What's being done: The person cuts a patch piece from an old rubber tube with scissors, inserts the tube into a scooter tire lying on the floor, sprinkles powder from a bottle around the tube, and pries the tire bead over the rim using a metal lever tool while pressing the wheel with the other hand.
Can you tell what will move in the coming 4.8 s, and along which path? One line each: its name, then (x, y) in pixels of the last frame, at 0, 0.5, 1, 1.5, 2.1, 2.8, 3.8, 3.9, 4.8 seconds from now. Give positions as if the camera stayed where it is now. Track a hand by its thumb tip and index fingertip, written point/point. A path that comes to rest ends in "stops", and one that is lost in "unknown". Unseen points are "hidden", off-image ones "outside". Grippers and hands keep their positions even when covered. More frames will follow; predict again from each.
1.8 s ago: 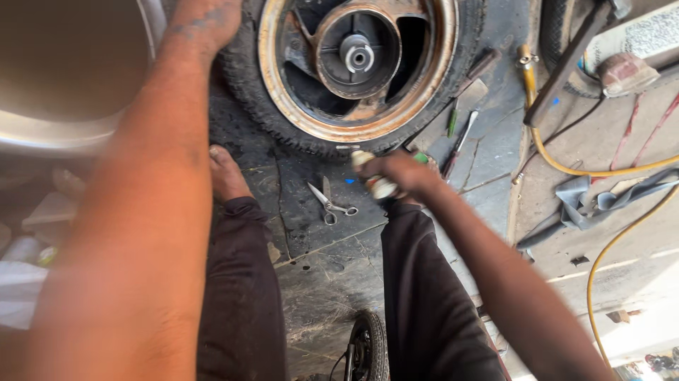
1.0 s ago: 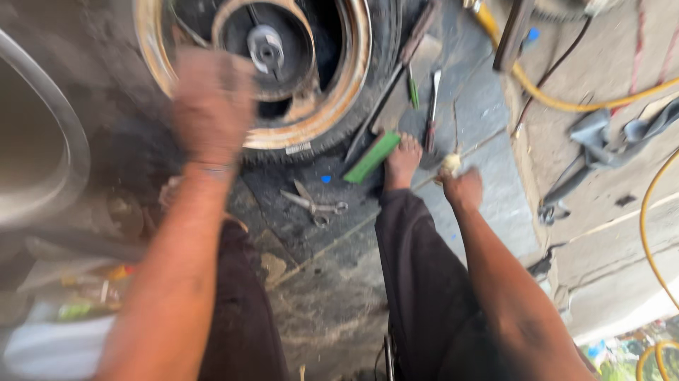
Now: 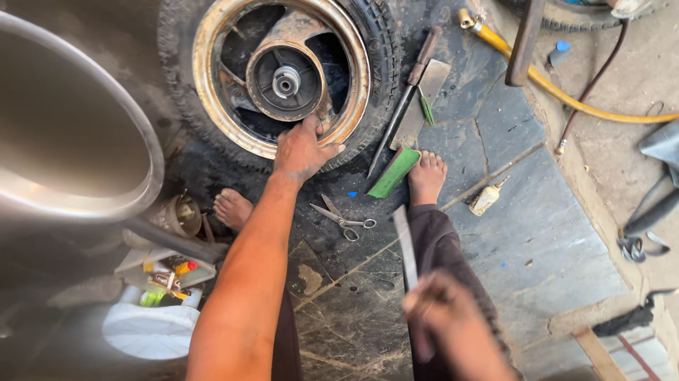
scooter wheel with black tire: (283, 76) (273, 23) (269, 9) (240, 17) outside (275, 54) stops
metal tire lever with dark handle: (412, 275) (377, 268) (384, 262) (380, 254) (366, 238) (265, 112) (225, 171) (227, 169) hidden
left hand: (340, 149)/(316, 129) (282, 37)/outside (129, 86)/(172, 69) (177, 43)/(93, 22) (204, 59)/(117, 41) (229, 98)/(144, 82) (204, 86)/(147, 80) (186, 83)/(149, 90) (199, 83)/(162, 96)
right hand: (413, 304)/(416, 305) (365, 277)/(371, 278) (368, 275)/(375, 276) (372, 274)/(378, 276) (379, 254)/(370, 247) (290, 115)/(287, 110) (224, 188)/(241, 178) (229, 187)/(241, 181) (349, 89)/(363, 94)

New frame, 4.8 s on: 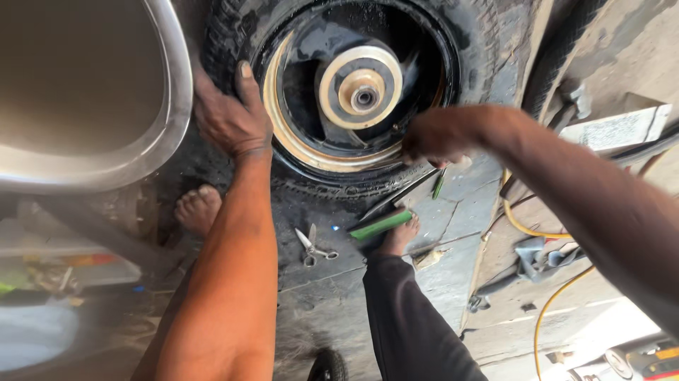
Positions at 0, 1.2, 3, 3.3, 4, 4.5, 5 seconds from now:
scooter wheel with black tire: (361, 90) (367, 89) (371, 88) (375, 95) (373, 105) stops
metal tire lever with dark handle: hidden (383, 199) hidden hidden (366, 173) (365, 165) (329, 191)
left hand: (249, 66)/(188, 53) (244, 66)/(192, 52) (284, 132)/(253, 127) unknown
right hand: (406, 155)/(408, 160) (383, 214)/(388, 203) (491, 97)/(482, 112) (471, 136)/(456, 144) (370, 180)/(367, 169) (368, 168)/(370, 173) (332, 201)/(332, 191)

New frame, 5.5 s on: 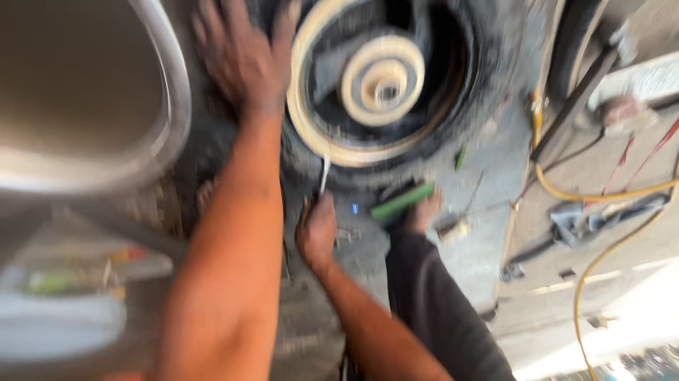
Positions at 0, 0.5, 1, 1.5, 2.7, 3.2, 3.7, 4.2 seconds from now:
scooter wheel with black tire: (384, 80) (380, 77) (379, 74) (381, 76) (387, 71) (387, 68) (382, 67) (388, 67)
metal tire lever with dark handle: (323, 188) (285, 214) (343, 123) (335, 123) (422, 142) (420, 139) (418, 134) hidden
left hand: (294, 7)/outside outside (288, 5)/outside (292, 0)/outside (293, 104)/(234, 106) (297, 101)/(237, 105) (297, 100)/(238, 104) (300, 96)/(241, 99)
right hand: (311, 202)/(316, 201) (287, 230)/(289, 228) (334, 130)/(345, 121) (334, 137)/(343, 134) (433, 147)/(416, 132) (431, 145)/(415, 135) (422, 138)/(410, 135) (410, 150)/(413, 155)

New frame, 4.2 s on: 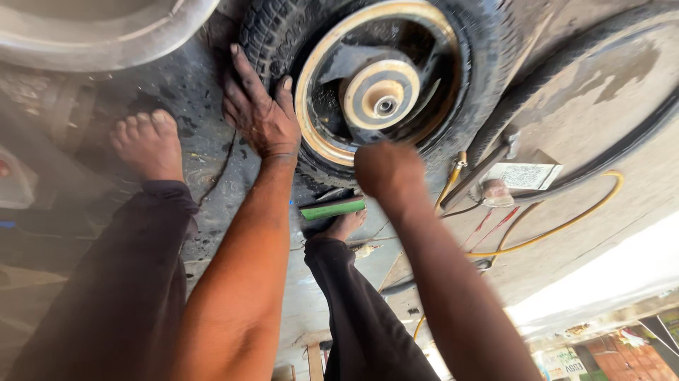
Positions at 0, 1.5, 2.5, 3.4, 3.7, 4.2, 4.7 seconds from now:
scooter wheel with black tire: (381, 90) (371, 88) (370, 84) (376, 79) (379, 80) (356, 100) (345, 97)
metal tire lever with dark handle: hidden (388, 214) (324, 111) (387, 36) (387, 32) (363, 141) (463, 96)
left hand: (290, 78)/(233, 50) (282, 63)/(211, 24) (282, 122)/(250, 104) (295, 126)/(260, 131) (321, 150)/(316, 141) outside (300, 22)/outside
right hand: (374, 166)/(371, 171) (382, 221)/(389, 220) (316, 111)/(321, 118) (403, 51)/(398, 45) (396, 48)/(393, 47) (351, 137)/(347, 133) (438, 91)/(451, 84)

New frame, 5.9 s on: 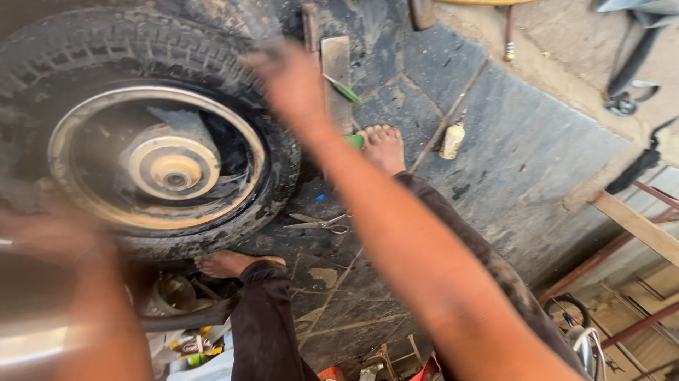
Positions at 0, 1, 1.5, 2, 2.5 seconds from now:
scooter wheel with black tire: (164, 159) (181, 153) (193, 139) (178, 142) (185, 145)
metal tire lever with dark handle: hidden (272, 27) outside outside (188, 176)
left hand: (52, 188)/outside (86, 167)/(23, 183) (99, 142)/(31, 160) (114, 146)/(47, 152) (114, 162)/(55, 157)
right hand: (242, 65)/(261, 46) (256, 47)/(279, 28) (260, 42)/(283, 17) (274, 40)/(287, 8) (196, 181)/(187, 170)

